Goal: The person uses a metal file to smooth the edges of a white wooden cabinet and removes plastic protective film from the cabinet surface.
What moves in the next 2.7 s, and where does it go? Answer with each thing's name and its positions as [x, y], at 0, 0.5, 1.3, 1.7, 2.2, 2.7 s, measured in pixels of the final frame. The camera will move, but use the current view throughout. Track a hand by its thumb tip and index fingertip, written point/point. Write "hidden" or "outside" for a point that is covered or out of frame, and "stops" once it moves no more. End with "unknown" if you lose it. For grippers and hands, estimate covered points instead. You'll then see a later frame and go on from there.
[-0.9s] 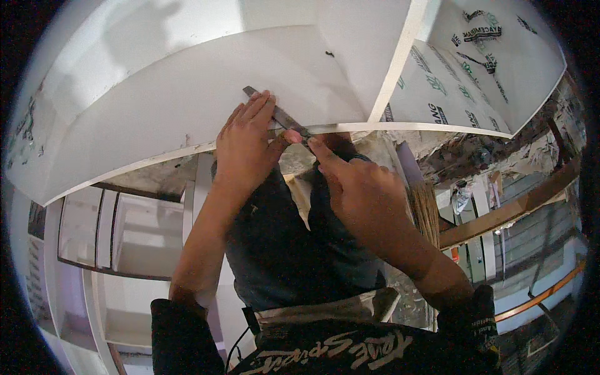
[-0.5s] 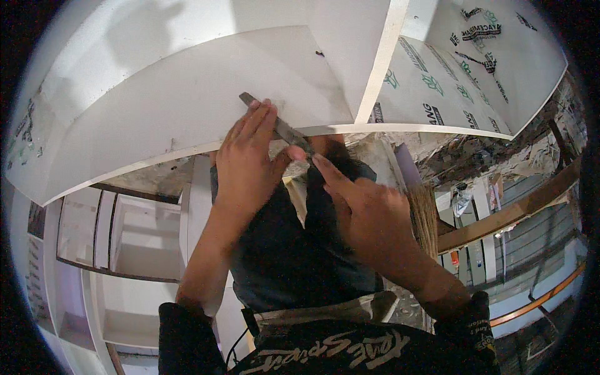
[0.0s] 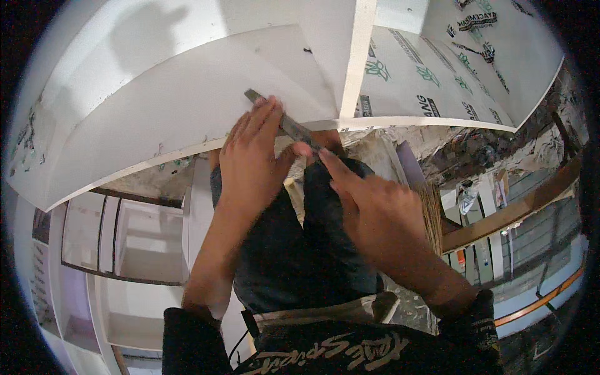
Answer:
metal file with red handle: [298, 132] [319, 132] [333, 120] [333, 115] [325, 48] [292, 45]
left hand: [304, 147]/[277, 104] [318, 146]/[303, 102] [326, 134]/[317, 91] [328, 133]/[313, 88] [344, 127]/[343, 114] [257, 139]/[262, 129]
right hand: [344, 190]/[331, 158] [365, 192]/[350, 162] [367, 185]/[358, 141] [369, 181]/[360, 146] [369, 118]/[351, 70] [328, 115]/[321, 64]

